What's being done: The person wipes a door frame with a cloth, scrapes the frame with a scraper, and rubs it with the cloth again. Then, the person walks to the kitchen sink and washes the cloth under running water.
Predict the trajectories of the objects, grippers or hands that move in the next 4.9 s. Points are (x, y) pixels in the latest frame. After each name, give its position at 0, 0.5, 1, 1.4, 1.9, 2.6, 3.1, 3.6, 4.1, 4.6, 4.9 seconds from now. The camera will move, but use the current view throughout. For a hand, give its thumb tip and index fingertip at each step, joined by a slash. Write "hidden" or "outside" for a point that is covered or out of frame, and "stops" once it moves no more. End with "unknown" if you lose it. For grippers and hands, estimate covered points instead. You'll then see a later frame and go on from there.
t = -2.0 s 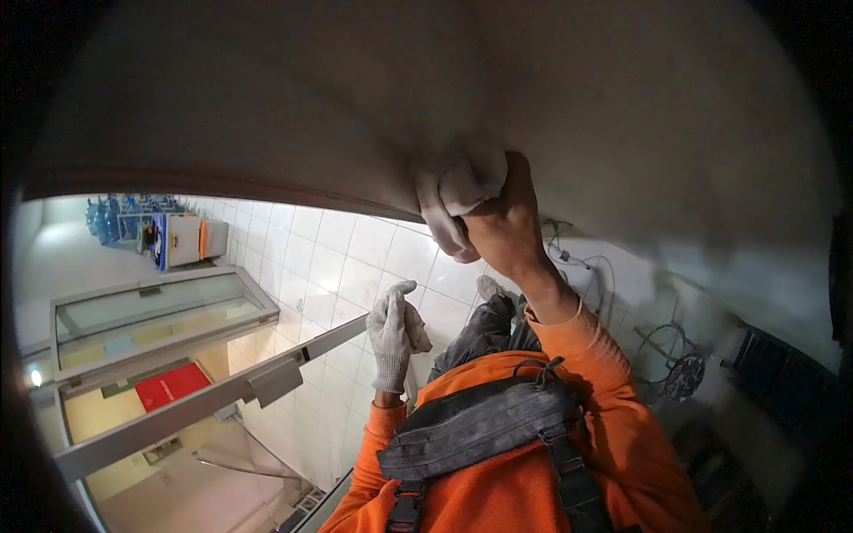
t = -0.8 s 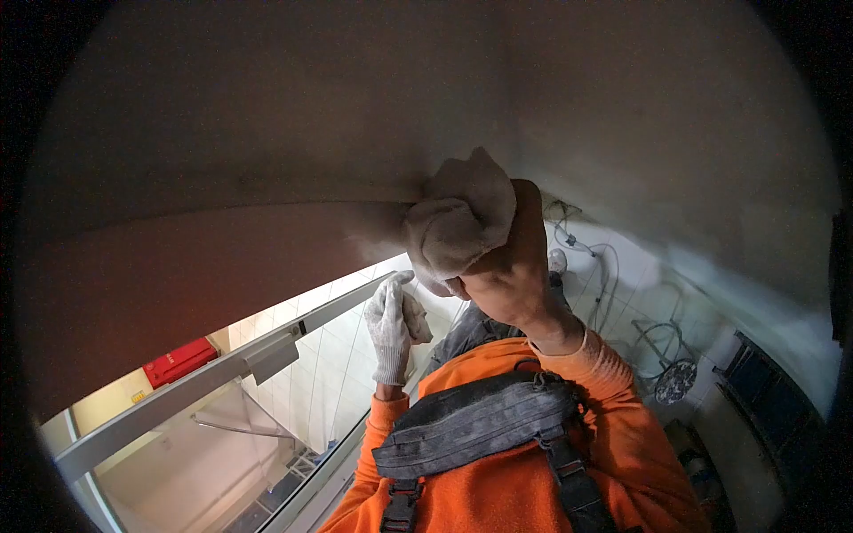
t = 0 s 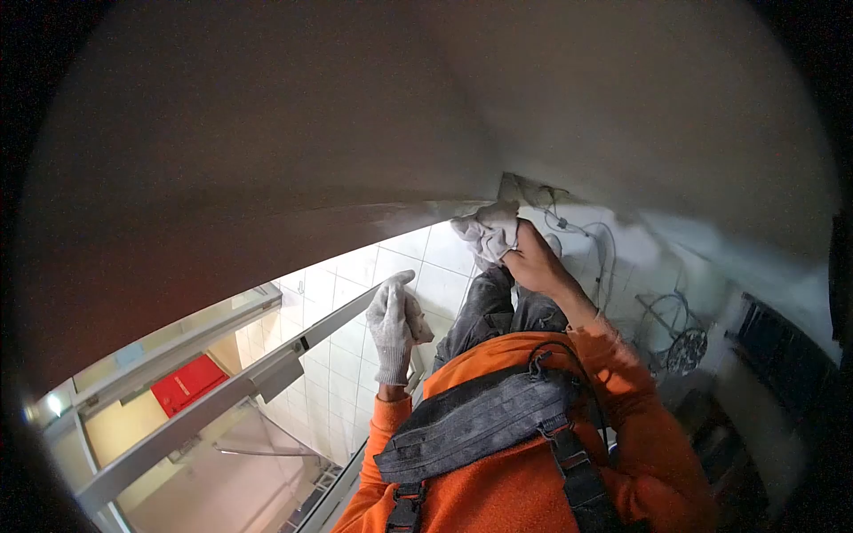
white glove-like wiping cloth: (486, 232) (501, 278) (535, 306) (586, 301) (665, 327) (709, 337) (696, 324) (667, 308) (677, 324) (658, 315) (584, 304)
crumpled gray-white rag: (417, 321) (480, 309) (499, 326) (552, 327) (627, 332) (674, 326) (697, 322) (672, 319) (678, 340) hidden hidden
metal scraper with white handle: hidden hidden hidden hidden hidden hidden (624, 429) (617, 425) (617, 418) (666, 346) (666, 330)
left hand: (394, 282)/(410, 274) (493, 277)/(498, 275) (522, 305)/(528, 305) (580, 302)/(575, 306) (651, 313)/(645, 319) (712, 327)/(708, 328) (700, 319)/(698, 319) (672, 314)/(671, 310) (682, 330)/(680, 330) (653, 320)/(647, 325) (579, 311)/(572, 308)
right hand: (485, 240)/(477, 233) (497, 293)/(502, 276) (520, 320)/(527, 306) (567, 315)/(580, 306) (657, 338)/(650, 330) (708, 343)/(704, 335) (619, 374)/(615, 376) (586, 399)/(584, 405) (587, 396)/(588, 403) (631, 333)/(630, 331) (646, 320)/(645, 304)

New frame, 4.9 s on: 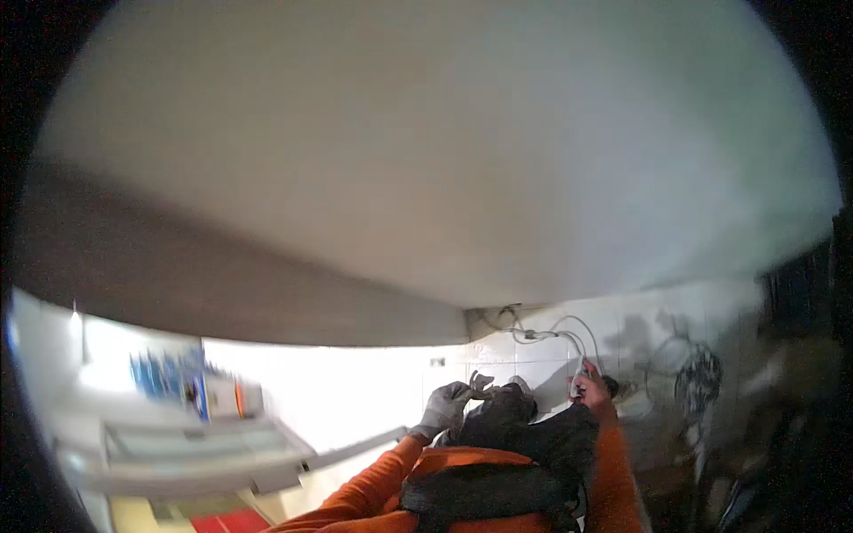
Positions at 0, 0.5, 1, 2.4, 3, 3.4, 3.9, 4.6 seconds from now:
white glove-like wiping cloth: (478, 386) (392, 382) (368, 389) (378, 382) (366, 373) stops
metal scraper with white handle: (581, 377) (329, 349) (277, 340) (285, 354) (287, 360) (284, 362) (277, 362) (267, 370)
left hand: (470, 393)/(469, 394) (386, 388)/(391, 399) (365, 389)/(369, 395) (364, 390)/(363, 395) (357, 378)/(358, 383) (362, 379)/(361, 383) (360, 378)/(361, 382) (357, 374)/(355, 380)
right hand: (578, 378)/(577, 364) (375, 366)/(373, 345) (302, 370)/(303, 347) (282, 382)/(285, 361) (280, 380)/(283, 361) (274, 379)/(276, 359) (268, 385)/(267, 360) (259, 389)/(253, 361)

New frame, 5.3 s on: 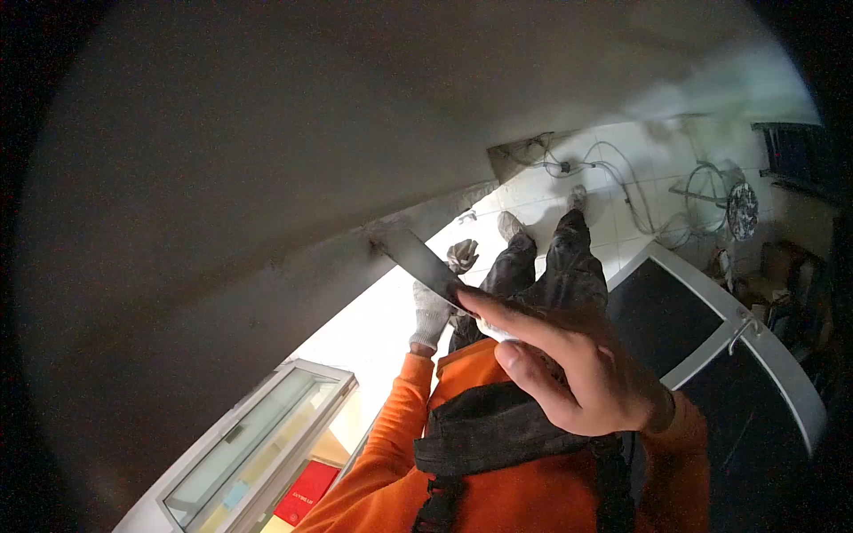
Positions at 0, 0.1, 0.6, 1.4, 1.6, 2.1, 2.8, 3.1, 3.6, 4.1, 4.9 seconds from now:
white glove-like wiping cloth: (461, 256) (460, 252) (469, 252) (480, 251) (522, 237) (653, 217) (738, 174) (709, 180) (502, 239) (428, 217) (356, 252)
crumpled gray-white rag: hidden hidden hidden (471, 294) (503, 284) (651, 249) (746, 213) (715, 232) (546, 326) (486, 351) (515, 349)
metal scraper with white handle: (444, 282) (445, 270) (455, 268) (689, 239) (706, 253) (731, 230) hidden hidden hidden hidden hidden
left hand: (454, 277)/(452, 277) (449, 270)/(456, 269) (461, 273)/(461, 274) (470, 253)/(467, 268) (506, 240)/(503, 256) (650, 218)/(649, 227) (737, 178)/(737, 186) (702, 187)/(704, 195) (511, 300)/(521, 295) (454, 327)/(464, 325) (488, 325)/(496, 324)
right hand: (507, 350)/(478, 293) (506, 340)/(477, 286) (511, 322)/(478, 270) (680, 249)/(696, 233) (699, 263)/(710, 259) (723, 231)/(726, 238) (729, 188)/(723, 182) (724, 202)/(709, 170) (533, 246)/(510, 225) (449, 249)/(418, 242) (413, 280)/(373, 278)

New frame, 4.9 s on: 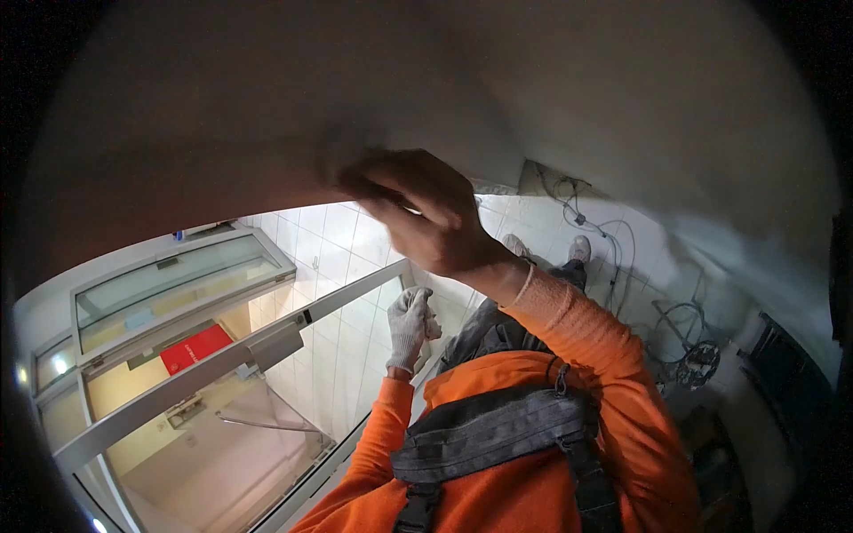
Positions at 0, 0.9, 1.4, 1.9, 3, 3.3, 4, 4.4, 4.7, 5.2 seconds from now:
white glove-like wiping cloth: (350, 163) (391, 166) (447, 194) (463, 191) (456, 189) (459, 190) (451, 186) (474, 182) (472, 198) (522, 275)
crumpled gray-white rag: (431, 324) (429, 317) (427, 314) (424, 322) (426, 322) (430, 319) (435, 320) (437, 320) (435, 312) (474, 273)
left hand: (422, 290)/(428, 294) (421, 287)/(426, 293) (425, 285)/(427, 290) (422, 290)/(426, 296) (423, 295)/(427, 300) (428, 291)/(431, 297) (432, 292)/(434, 298) (436, 288)/(437, 297) (429, 275)/(439, 280) (410, 270)/(434, 240)
right hand: (377, 208)/(349, 187) (409, 201)/(389, 175) (447, 227)/(437, 205) (460, 214)/(458, 193) (457, 191)/(458, 187) (459, 192)/(456, 188) (458, 191)/(463, 185) (469, 178)/(472, 179) (467, 192)/(469, 191) (499, 292)/(509, 271)

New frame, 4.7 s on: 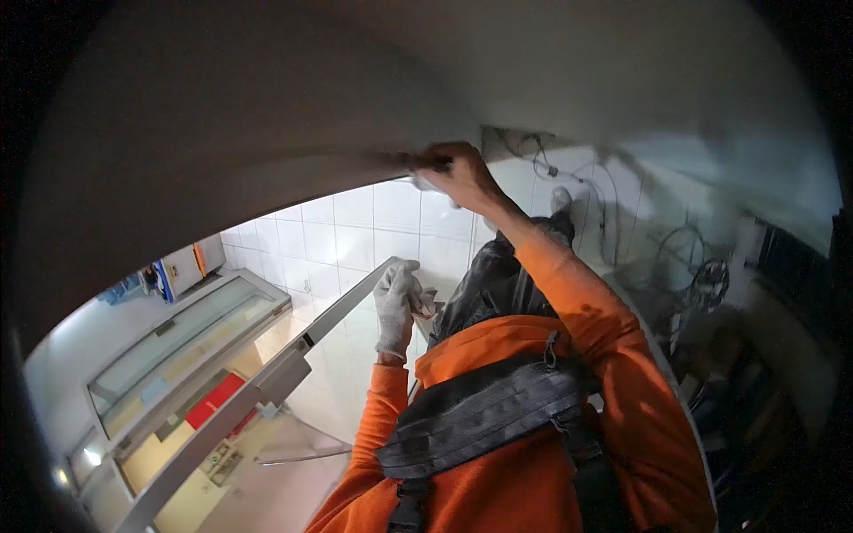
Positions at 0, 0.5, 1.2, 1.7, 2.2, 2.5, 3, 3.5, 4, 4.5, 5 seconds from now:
white glove-like wiping cloth: (425, 173) (496, 237) (518, 212) (487, 150) (481, 155) (493, 150) (501, 146) (493, 152) (506, 155) (510, 163) (514, 143)
crumpled gray-white rag: (421, 300) (444, 248) (265, 287) (334, 138) (403, 144) (424, 152) (420, 154) (424, 154) (425, 159) (224, 148) (490, 167)
left hand: (404, 265)/(416, 267) (375, 262)/(393, 226) (322, 313)/(281, 314) (344, 181)/(355, 149) (391, 166)/(400, 154) (426, 163)/(434, 153) (417, 172)/(427, 156) (434, 170)/(428, 154) (426, 165)/(424, 153) (241, 142)/(208, 129) (482, 171)/(480, 166)
right hand: (418, 169)/(421, 168) (476, 261)/(482, 236) (486, 192)/(466, 189) (483, 151)/(467, 137) (487, 156)/(479, 147) (496, 148)/(492, 137) (504, 142)/(499, 134) (493, 149)/(487, 143) (505, 152)/(499, 149) (511, 156)/(505, 152) (512, 140)/(504, 136)

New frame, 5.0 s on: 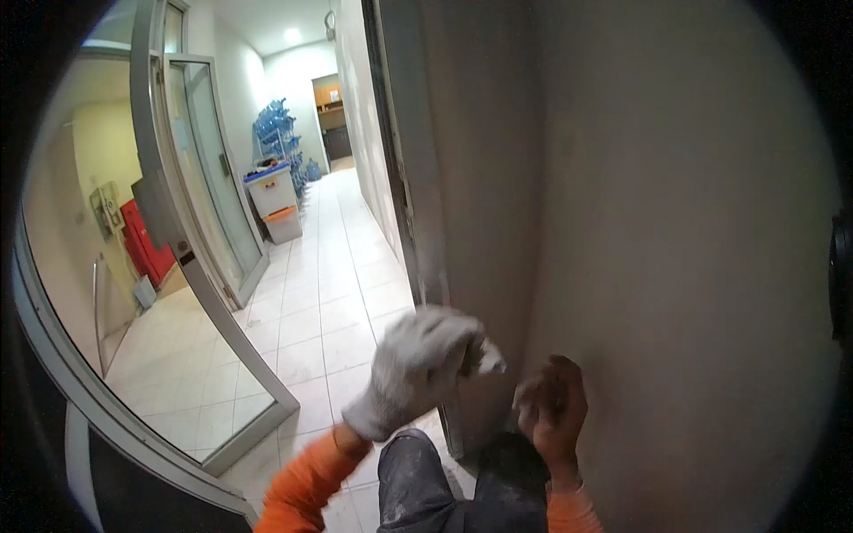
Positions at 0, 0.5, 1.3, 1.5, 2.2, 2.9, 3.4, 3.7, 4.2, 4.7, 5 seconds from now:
white glove-like wiping cloth: (536, 396) (451, 247) (453, 238) (459, 219) (469, 184) (471, 229) (448, 253) (460, 231) (464, 213) (466, 248) (465, 244)
crumpled gray-white rag: (480, 356) (442, 493) (444, 496) (442, 494) (446, 490) (455, 488) (446, 489) stops
left hand: (465, 346)/(471, 334) (434, 486)/(437, 484) (439, 493)/(441, 486) (437, 492)/(439, 487) (438, 487)/(440, 483) (446, 484)/(449, 480) (442, 487)/(444, 482) stops
right hand: (541, 384)/(536, 377) (453, 237)/(459, 228) (462, 223)/(456, 209) (462, 210)/(457, 200) (455, 160)/(448, 152) (461, 224)/(442, 209) (451, 229)/(435, 220) (463, 207)/(449, 199) (456, 200)/(444, 189) (468, 222)/(450, 214) (463, 209)/(448, 201)

